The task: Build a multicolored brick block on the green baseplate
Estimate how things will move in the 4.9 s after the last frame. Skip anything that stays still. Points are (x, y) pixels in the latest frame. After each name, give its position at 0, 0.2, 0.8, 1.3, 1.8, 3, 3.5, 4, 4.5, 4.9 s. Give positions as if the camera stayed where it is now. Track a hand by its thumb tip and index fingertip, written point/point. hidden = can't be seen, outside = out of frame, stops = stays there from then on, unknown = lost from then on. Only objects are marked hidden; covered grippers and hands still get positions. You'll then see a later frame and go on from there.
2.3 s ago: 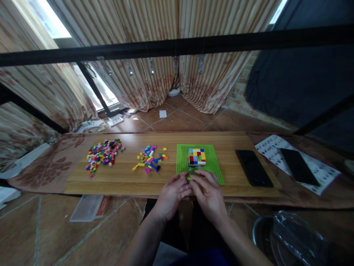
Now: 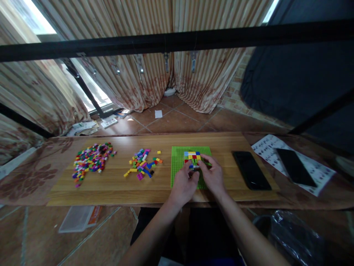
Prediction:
orange brick: (156, 163) (156, 163) (156, 163) (156, 163) (156, 163) (156, 163) (156, 163) (156, 163) (157, 172) (157, 179)
left hand: (198, 173)/(194, 161) (198, 173)/(193, 160) (196, 173)/(195, 160) (197, 173)/(196, 161) (197, 175)/(197, 161) (145, 190)/(147, 183) (137, 186)/(141, 181) (138, 184)/(141, 178) (132, 183)/(136, 179) (136, 167)/(139, 166)
right hand: (201, 161)/(200, 156) (199, 160)/(199, 155) (197, 160)/(197, 151) (197, 159)/(197, 152) (195, 158)/(197, 152) (192, 175)/(192, 168) (161, 166)/(159, 162) (160, 163)/(157, 161) (156, 173)/(156, 172) (159, 181)/(155, 178)

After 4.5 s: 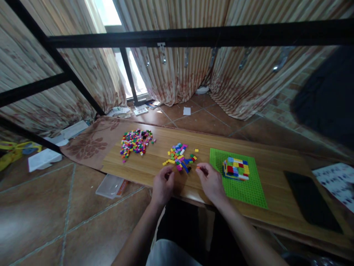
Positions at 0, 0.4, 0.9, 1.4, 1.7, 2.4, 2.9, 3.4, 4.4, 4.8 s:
orange brick: (198, 168) (199, 176) (232, 180) (238, 167) (237, 167) hidden hidden hidden hidden hidden
left hand: (173, 172)/(175, 168) (175, 158)/(177, 157) (177, 156)/(176, 158) (176, 155)/(174, 155) (176, 153)/(175, 154) (208, 165)/(207, 166) (227, 170)/(229, 174) (232, 174)/(231, 178) (233, 165)/(235, 168) (232, 165)/(234, 167)
right hand: (198, 169)/(196, 168) (200, 177)/(196, 174) (235, 184)/(230, 180) (240, 168)/(235, 169) (240, 168)/(235, 168) (235, 166)/(230, 167) (239, 169)/(231, 168) (237, 168)/(230, 167) (242, 165)/(239, 162) (243, 164)/(244, 157)

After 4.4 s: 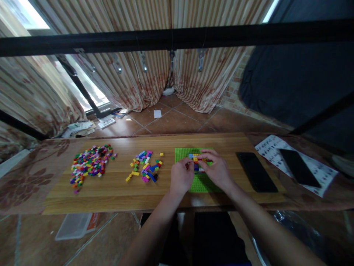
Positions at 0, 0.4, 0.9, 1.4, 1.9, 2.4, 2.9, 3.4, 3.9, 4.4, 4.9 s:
orange brick: hidden hidden hidden (196, 159) (196, 159) (196, 159) (196, 185) (197, 187) (198, 190) (198, 164) (196, 162)
left hand: (192, 163)/(196, 164) (192, 162)/(195, 164) (191, 160)/(194, 162) (188, 157)/(192, 161) (193, 156)/(191, 160) (186, 154)/(186, 160) (192, 179)/(198, 176) (203, 191)/(202, 185) (200, 187)/(200, 189) (185, 168)/(185, 166) (193, 163)/(187, 157)
right hand: (200, 160)/(197, 158) (200, 160)/(201, 152) (198, 159)/(199, 153) (202, 156)/(202, 151) (198, 157)/(199, 151) (207, 156)/(207, 150) (202, 192)/(198, 183) (202, 194)/(195, 190) (201, 195)/(196, 190) (200, 166)/(197, 163) (200, 165)/(196, 162)

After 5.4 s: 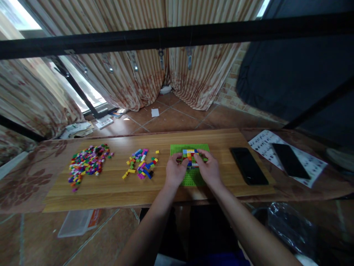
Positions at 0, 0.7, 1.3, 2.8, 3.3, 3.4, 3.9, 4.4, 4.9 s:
magenta brick: (141, 177) (141, 177) (141, 177) (141, 177) (140, 176) (140, 176) (139, 176) (142, 177) (155, 188)
left hand: (186, 159)/(183, 155) (188, 159)/(185, 155) (190, 155)/(184, 153) (161, 177)/(162, 172) (142, 181)/(140, 179) (142, 179)/(140, 179) (142, 180)/(143, 171) (140, 179)/(144, 178) (139, 180)/(144, 179)
right hand: (196, 155)/(196, 151) (191, 156)/(197, 149) (202, 155)/(202, 151) (196, 150)/(193, 153) (206, 163)/(205, 156) (209, 169)/(208, 162) (215, 183)/(212, 177) (214, 185)/(211, 179) (203, 191)/(199, 187)

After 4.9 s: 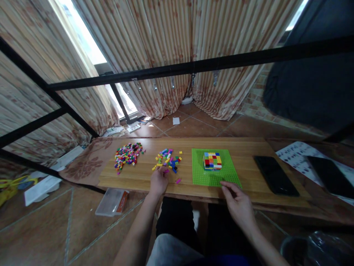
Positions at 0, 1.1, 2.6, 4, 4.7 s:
left hand: (166, 172)/(169, 172) (171, 184)/(175, 176) (171, 182)/(175, 181) (170, 182)/(174, 182) (186, 173)/(188, 172)
right hand: (223, 188)/(220, 185) (179, 182)/(175, 176) (176, 180)/(176, 179) (174, 173)/(175, 173) (189, 178)/(188, 179)

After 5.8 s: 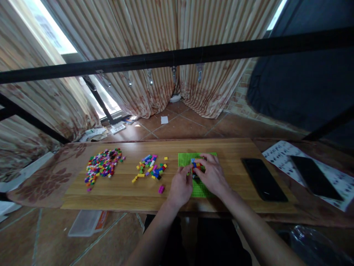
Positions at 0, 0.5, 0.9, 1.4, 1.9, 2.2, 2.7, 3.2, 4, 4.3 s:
left hand: (190, 175)/(195, 167) (191, 178)/(194, 165) (192, 179)/(194, 165) (192, 179)/(194, 163) (191, 179)/(195, 166) (192, 180)/(195, 165) (167, 187)/(168, 177) (150, 188)/(152, 180) (155, 181)/(159, 176) (156, 180)/(159, 178)
right hand: (196, 168)/(193, 162) (207, 161)/(206, 157) (197, 163)/(206, 153) (196, 162)/(202, 155) (196, 163)/(201, 155) (196, 162)/(201, 155) (212, 165)/(216, 159) (228, 185)/(230, 178) (233, 188)/(231, 184) (232, 188)/(230, 184)

